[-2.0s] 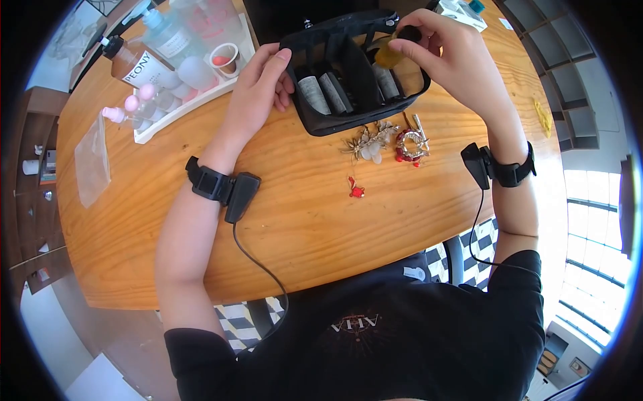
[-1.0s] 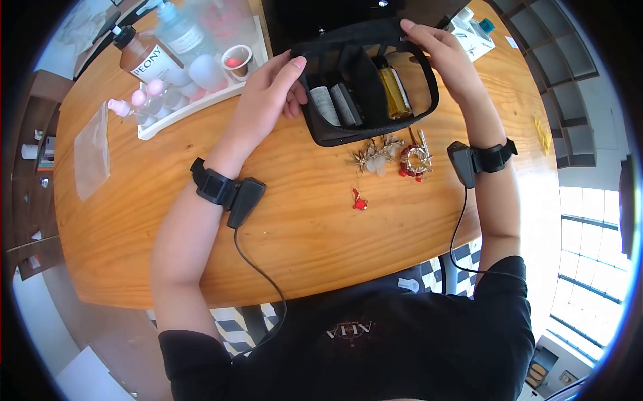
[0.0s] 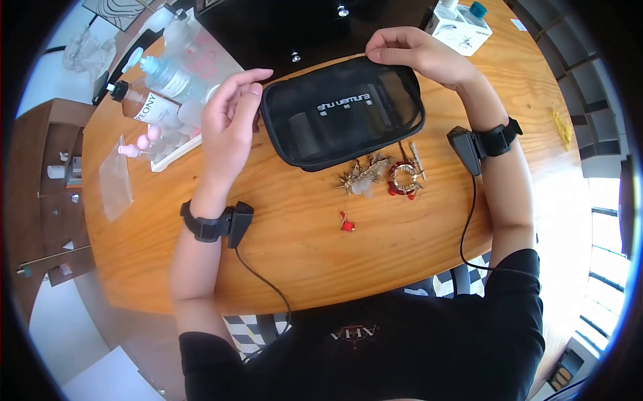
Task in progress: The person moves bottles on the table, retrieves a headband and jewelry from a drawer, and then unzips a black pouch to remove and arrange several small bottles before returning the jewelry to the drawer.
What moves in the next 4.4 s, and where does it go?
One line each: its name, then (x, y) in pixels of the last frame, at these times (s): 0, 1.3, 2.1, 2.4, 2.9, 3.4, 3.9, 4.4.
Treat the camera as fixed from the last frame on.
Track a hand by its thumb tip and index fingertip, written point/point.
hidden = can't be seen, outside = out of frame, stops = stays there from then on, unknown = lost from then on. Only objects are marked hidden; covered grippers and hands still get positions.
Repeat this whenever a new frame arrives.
black mesh zip pouch: (343, 112) (343, 96) (310, 146) (320, 143) (327, 128) (316, 129) (314, 133) (303, 126)
left hand: (261, 87)/(272, 74) (288, 48)/(277, 55) (231, 125)/(238, 135) (280, 77)/(277, 55) (269, 76)/(265, 75) (243, 100)/(239, 105) (271, 96)/(260, 93) (295, 60)/(293, 59)
right hand: (372, 52)/(369, 58) (383, 19)/(388, 24) (324, 70)/(332, 66) (320, 65)/(324, 64) (367, 75)/(373, 74) (356, 62)/(366, 60) (356, 63)/(367, 63) (377, 96)/(381, 90)

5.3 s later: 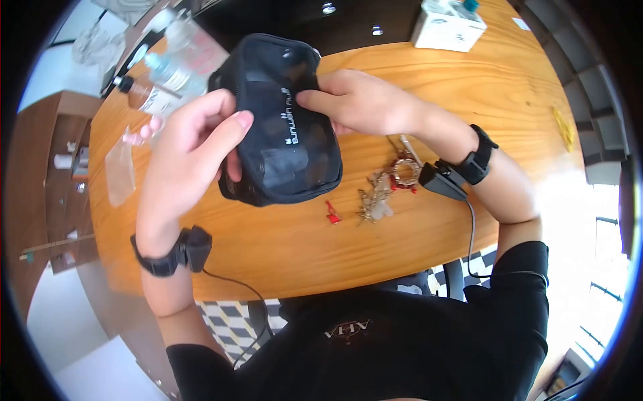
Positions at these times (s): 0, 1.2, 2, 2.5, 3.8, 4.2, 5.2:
black mesh zip pouch: (281, 120) (516, 109) stops
black jewelry box drawer with gray lining: (329, 12) (329, 12) (353, 51) (358, 85) (360, 95) stops
black tray with white ring rolls: hidden hidden (372, 0) (372, 0) (341, 68) (334, 60) (331, 55)
slim silver hair clip: (410, 149) (410, 149) (410, 149) (410, 149) (410, 149) (411, 139) (356, 42)
left hand: (246, 113)/(229, 139) (297, 114)/(302, 112) (367, 83)/(376, 71) (379, 156)/(386, 113) (276, 96)/(265, 94) (260, 95)/(253, 90) (262, 118)/(251, 110)
right hand: (299, 97)/(331, 116) (418, 105)/(418, 106) (426, 95)/(419, 103) (430, 101)/(419, 104) (413, 139)/(414, 136) (425, 144)/(428, 145) (357, 38)/(375, 39)

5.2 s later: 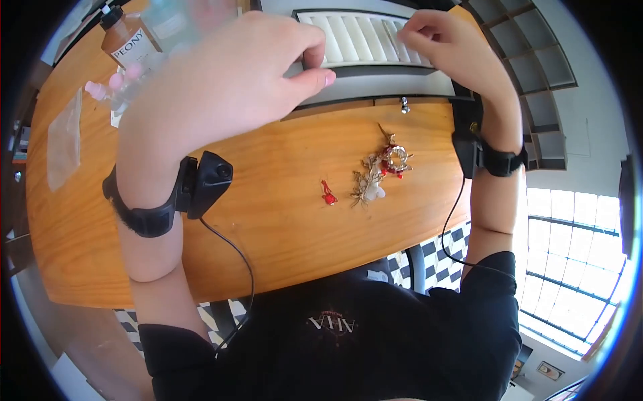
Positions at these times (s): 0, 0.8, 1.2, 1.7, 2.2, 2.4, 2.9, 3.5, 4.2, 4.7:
slim brown hair clip: (384, 131) (383, 134) (383, 136) (379, 36) (383, 40) stops
tiny metal earring: (393, 137) (393, 137) (393, 137) (393, 137) (393, 137) (393, 137) (398, 132) (416, 130) (370, 37) (376, 37)
left hand: (321, 76)/(300, 66) (317, 80)/(297, 68) (315, 78)/(294, 68) (312, 80)/(291, 69) (314, 77)/(292, 69) (315, 79)/(293, 67) (320, 77)/(301, 63) (398, 123)/(407, 115) (365, 37)/(353, 32) (380, 36)/(359, 24)
right hand: (406, 38)/(413, 43) (394, 134)/(398, 134) (399, 146)/(400, 143) (388, 34)/(402, 40) (416, 161)/(413, 162) (410, 133)/(410, 131) (407, 133)/(405, 132) (424, 119)/(402, 129) (467, 112)/(453, 101) (479, 125)/(465, 117)

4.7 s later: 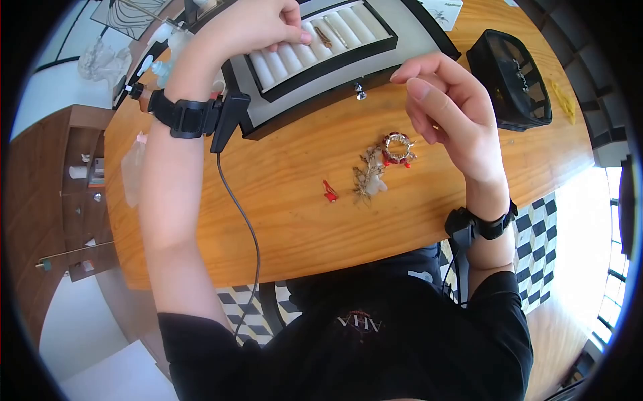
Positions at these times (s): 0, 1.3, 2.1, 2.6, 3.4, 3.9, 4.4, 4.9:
red tassel hair clip: (330, 192) (321, 196) (285, 77) (281, 63) (284, 52) (302, 45) (304, 57) (296, 51)
left hand: (308, 39)/(290, 37) (266, 121)/(260, 119) (248, 83)/(263, 81) (245, 75)/(256, 70) (255, 69)/(256, 63) (225, 58)/(229, 55) (191, 59)/(197, 63) (178, 63)/(191, 68)
right hand: (413, 84)/(395, 82) (324, 193)/(323, 186) (296, 78)/(267, 59) (282, 60)/(271, 51) (284, 50)/(285, 45) (298, 29)/(299, 32) (286, 44)/(304, 43) (277, 39)/(300, 42)

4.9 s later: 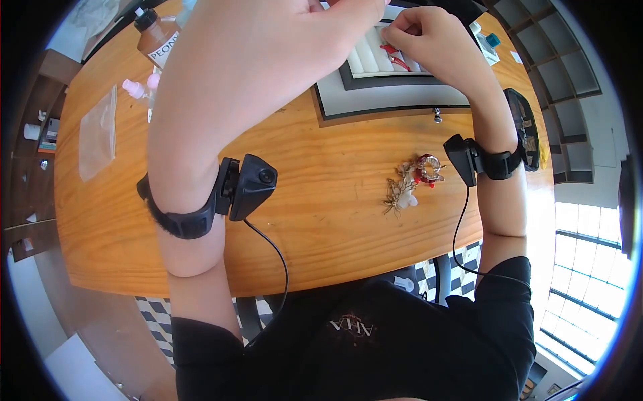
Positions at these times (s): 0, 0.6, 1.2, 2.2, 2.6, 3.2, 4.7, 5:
left hand: outside/(369, 10) outside/(366, 12) (388, 4)/(368, 15) (392, 5)/(374, 18) (393, 9)/(374, 19) (394, 10)/(375, 21) (387, 4)/(368, 14) (385, 5)/(364, 16)
right hand: (393, 33)/(403, 46) (392, 32)/(399, 42) (389, 33)/(389, 38) (388, 52)/(395, 42) (393, 51)/(391, 41) (396, 47)/(390, 40) (400, 56)/(402, 59) (408, 54)/(409, 55)

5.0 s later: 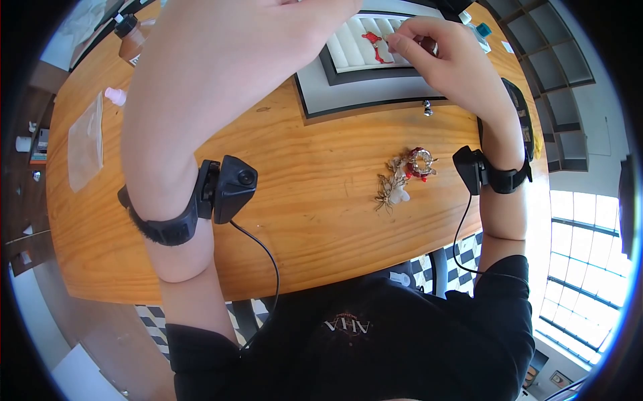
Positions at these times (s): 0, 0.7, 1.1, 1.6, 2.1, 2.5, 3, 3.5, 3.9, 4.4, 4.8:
black tray with white ring rolls: (378, 45) (378, 45) (380, 42) (407, 16) (414, 12) (424, 7) stops
round gold hair claw with red beads: (420, 162) (420, 162) (420, 162) (420, 162) (421, 161) (431, 160) (337, 38) stops
gold branch hair clip with white petals: (393, 185) (393, 185) (393, 185) (393, 185) (393, 185) (393, 185) (393, 185) (393, 185) (404, 187) (403, 58) (398, 59)
left hand: outside/(343, 5) outside/(356, 5) outside/(340, 2) outside outside/(319, 2) outside outside outside outside/(339, 1) outside (347, 4)/(334, 10)
right hand: (394, 44)/(395, 46) (400, 59)/(402, 51) (399, 66)/(405, 57) (423, 36)/(431, 31) (429, 177)/(427, 158) (432, 174)/(435, 147) (339, 50)/(355, 27) (415, 184)/(416, 165) (414, 202)/(406, 174) (404, 79)/(407, 50) (436, 106)/(439, 94)

